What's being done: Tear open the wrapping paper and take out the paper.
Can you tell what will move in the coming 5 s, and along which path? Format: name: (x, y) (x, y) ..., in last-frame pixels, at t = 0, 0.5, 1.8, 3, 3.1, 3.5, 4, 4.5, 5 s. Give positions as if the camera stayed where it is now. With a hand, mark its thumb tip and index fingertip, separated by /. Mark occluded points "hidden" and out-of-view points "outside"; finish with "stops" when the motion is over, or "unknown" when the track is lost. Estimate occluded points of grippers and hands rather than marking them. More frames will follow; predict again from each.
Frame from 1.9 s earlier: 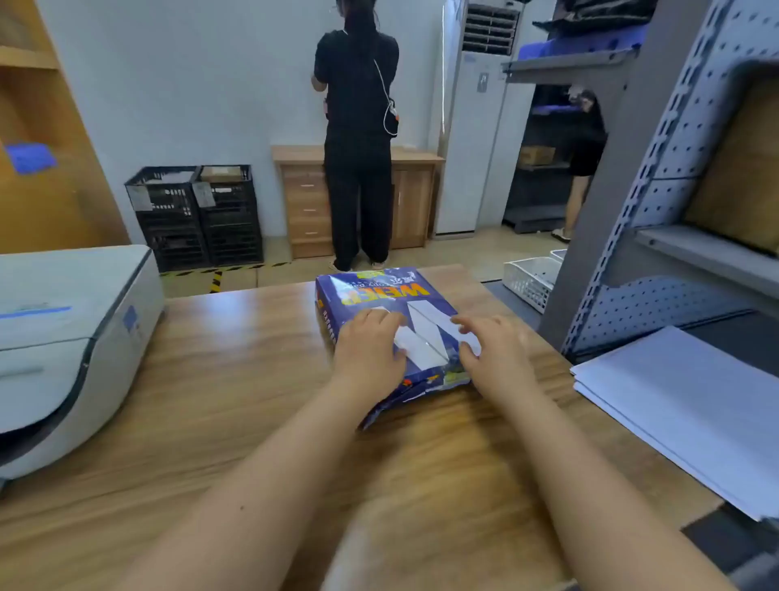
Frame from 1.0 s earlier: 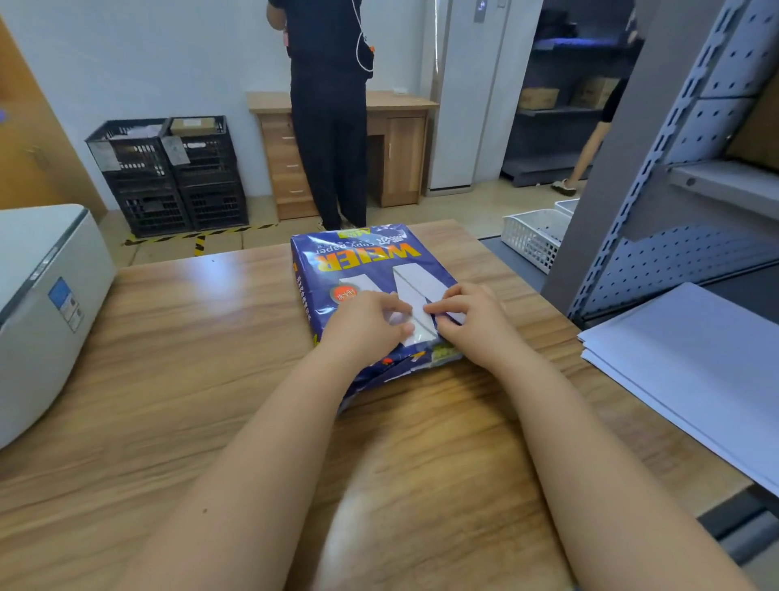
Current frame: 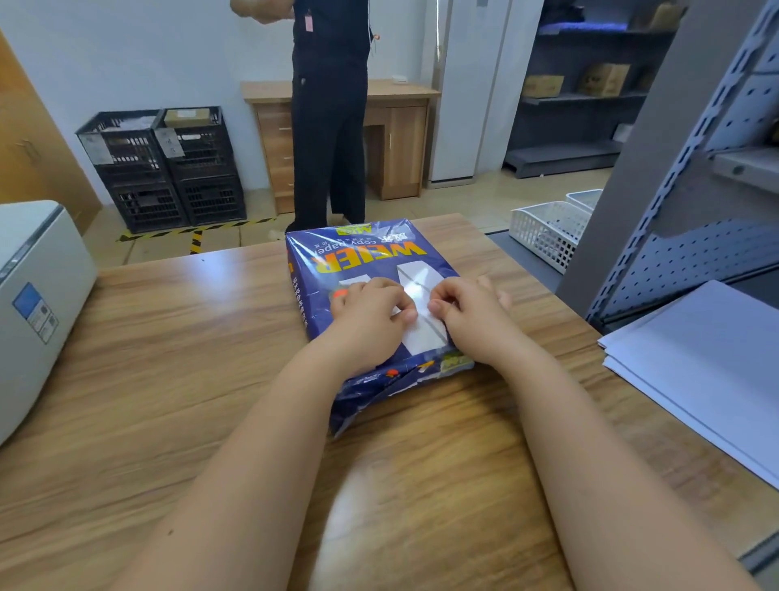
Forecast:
blue pack of copy paper: (375, 297) (375, 296) (379, 294) (386, 300) (387, 303) (390, 306) (393, 313) (394, 319) (398, 324)
left hand: (409, 303)/(412, 315) (419, 300)/(423, 309) (445, 319)/(433, 323) (451, 342)/(443, 352) (449, 350)/(445, 358) (448, 366)/(445, 381) (441, 388)/(443, 402) (459, 401)/(453, 415) (482, 441)/(468, 457)
right hand: (433, 296)/(429, 307) (440, 296)/(439, 306) (439, 297)/(441, 299) (462, 348)/(456, 349) (463, 356)/(456, 353) (462, 377)/(456, 370) (468, 397)/(463, 388) (472, 406)/(470, 397) (480, 432)/(477, 426)

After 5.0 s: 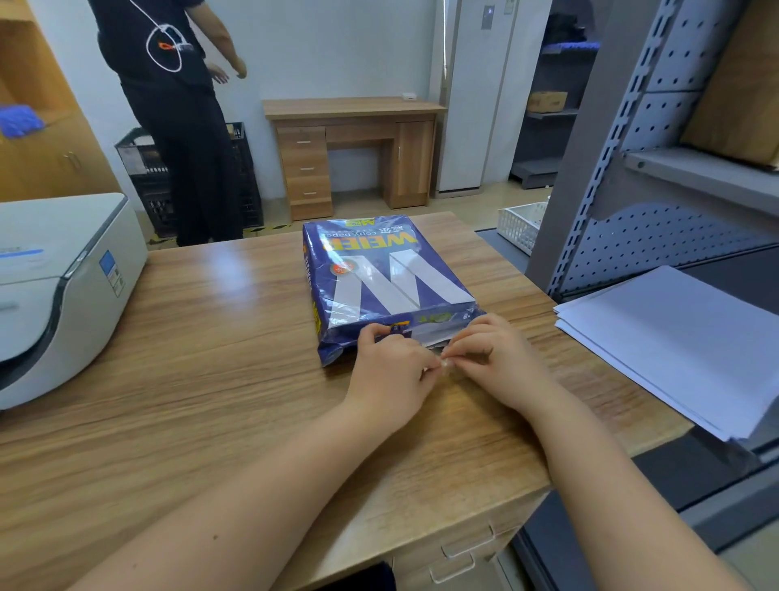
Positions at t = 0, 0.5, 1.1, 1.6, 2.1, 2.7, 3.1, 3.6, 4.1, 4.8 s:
left hand: (443, 364)/(434, 380) (412, 392)/(422, 374) (417, 418)/(429, 381) (350, 322)/(364, 304) (374, 346)/(382, 302) (358, 302)/(363, 290) stops
right hand: (445, 364)/(443, 359) (476, 370)/(445, 350) (464, 355)/(441, 352) (455, 326)/(437, 317) (441, 317)/(436, 304) (434, 307)/(429, 306) (420, 310)/(415, 302) (416, 306)/(415, 305) (414, 299)/(412, 301) (426, 301)/(425, 301)

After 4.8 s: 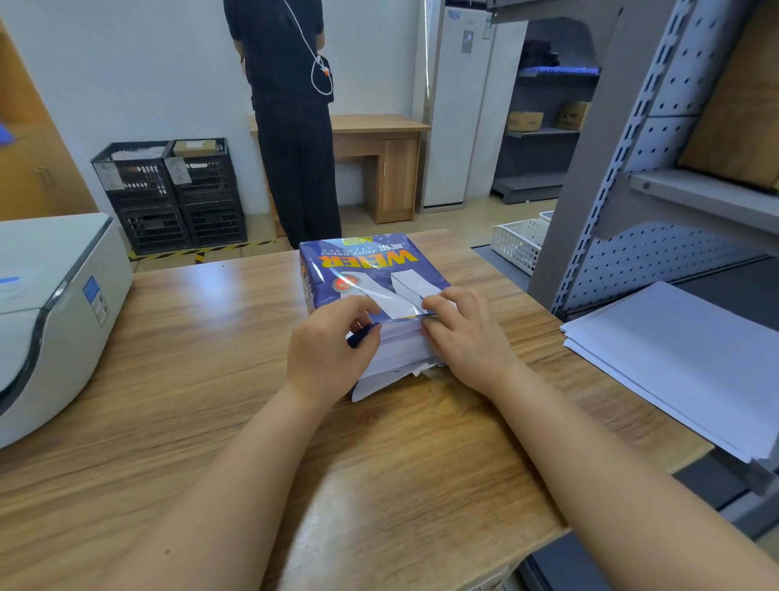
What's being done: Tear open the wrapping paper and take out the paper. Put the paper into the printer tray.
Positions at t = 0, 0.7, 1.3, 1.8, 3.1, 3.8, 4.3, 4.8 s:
white sheet of paper: hidden (406, 354) (432, 373) (437, 380) (455, 407) (451, 405) (461, 413) (471, 441)
left hand: (371, 327)/(373, 313) (370, 352)/(375, 351) (383, 399)/(400, 380) (363, 417)/(409, 391) (324, 393)/(346, 402) (361, 411)/(358, 387) (364, 433)/(364, 407) (363, 468)/(370, 433)
right hand: (436, 324)/(435, 324) (441, 339)/(446, 344) (468, 381)/(465, 374) (486, 413)/(460, 390) (524, 380)/(517, 367) (517, 381)/(513, 365) (543, 406)/(535, 391) (571, 446)/(559, 427)

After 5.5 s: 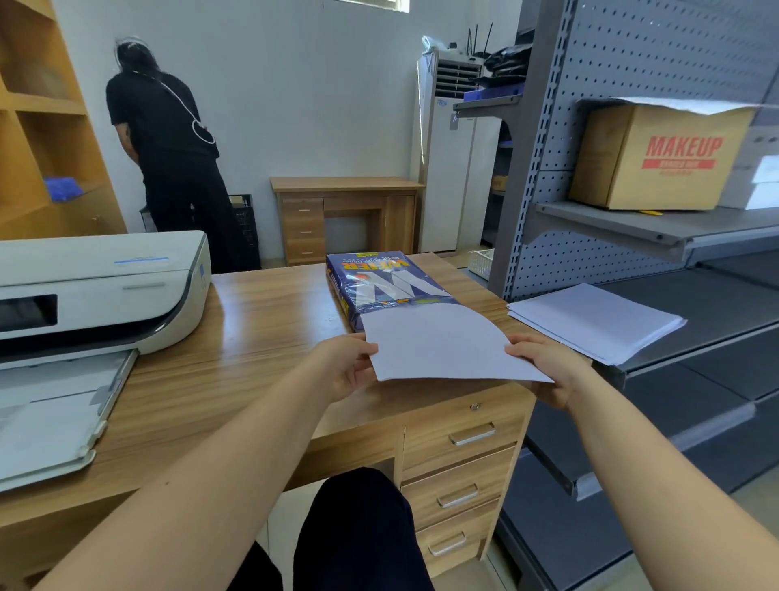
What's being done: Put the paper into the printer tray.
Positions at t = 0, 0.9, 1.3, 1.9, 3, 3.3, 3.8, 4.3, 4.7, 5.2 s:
white sheet of paper: (441, 341) (443, 304) (390, 296) (283, 298) (10, 405) outside outside outside outside outside
left hand: (375, 353)/(381, 343) (377, 317)/(384, 302) (319, 306)/(330, 295) (204, 309)/(213, 294) outside outside outside outside outside outside
right hand: (505, 351)/(502, 342) (518, 320)/(512, 308) (456, 306)/(454, 296) (346, 298)/(345, 289) (102, 393)/(108, 373) (32, 459)/(53, 428) (34, 464)/(43, 458) (57, 457)/(53, 457) (46, 449)/(55, 448) (48, 454)/(72, 433)

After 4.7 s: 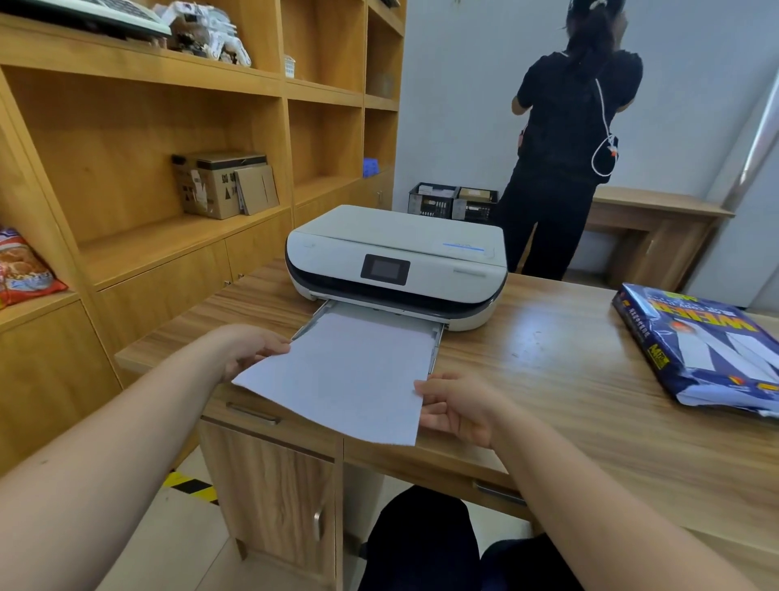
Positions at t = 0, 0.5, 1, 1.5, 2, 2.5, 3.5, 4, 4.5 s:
white sheet of paper: (353, 368) (357, 357) (360, 353) (364, 347) stops
left hand: (288, 352)/(293, 351) (303, 337)/(294, 339) (280, 357)/(285, 353) (289, 353)/(296, 347) (290, 359)/(297, 349) (284, 357)/(288, 353) (276, 329)/(294, 315) (281, 304)/(312, 308) (281, 307)/(312, 311)
right hand: (412, 391)/(409, 390) (410, 395)/(415, 382) (411, 382)/(417, 374) (410, 390)/(411, 386) (410, 377)/(413, 381) (412, 382)/(412, 392) (443, 360)/(435, 344) (452, 348)/(437, 339) (450, 352)/(438, 338)

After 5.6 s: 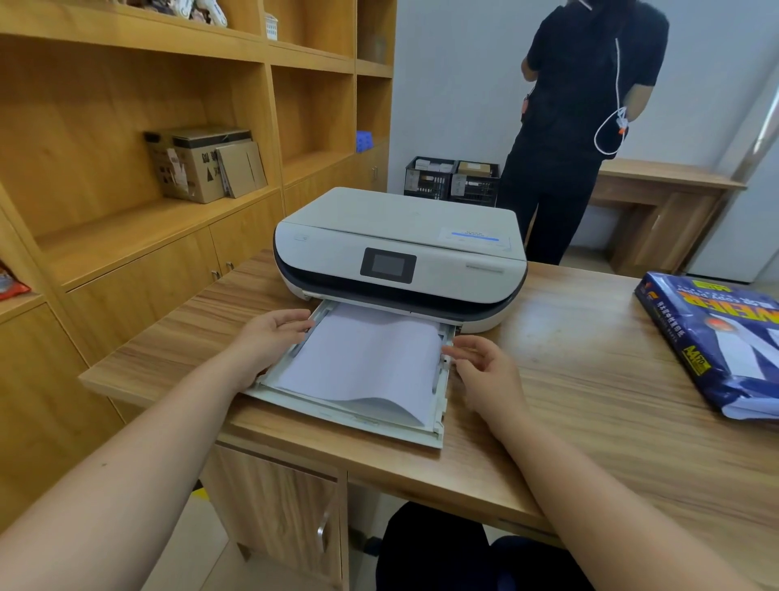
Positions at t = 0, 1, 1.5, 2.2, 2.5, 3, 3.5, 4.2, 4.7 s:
light grey printer paper tray: (346, 414) (346, 414) (346, 414) (352, 418) (355, 410) (357, 385) (372, 351) (380, 324) (393, 315)
left hand: (303, 337)/(313, 316) (312, 329)/(308, 321) (311, 331)/(309, 319) (333, 428)/(341, 348) (332, 404)/(338, 337) (346, 373)/(335, 305) (361, 339)/(360, 283) (373, 355)/(375, 314) (389, 345)/(381, 301)
right hand: (463, 363)/(452, 340) (454, 357)/(453, 348) (453, 357)/(449, 349) (364, 453)/(366, 372) (381, 420)/(372, 371) (408, 397)/(360, 366) (400, 399)/(388, 358) (406, 372)/(397, 327) (415, 350)/(416, 324)

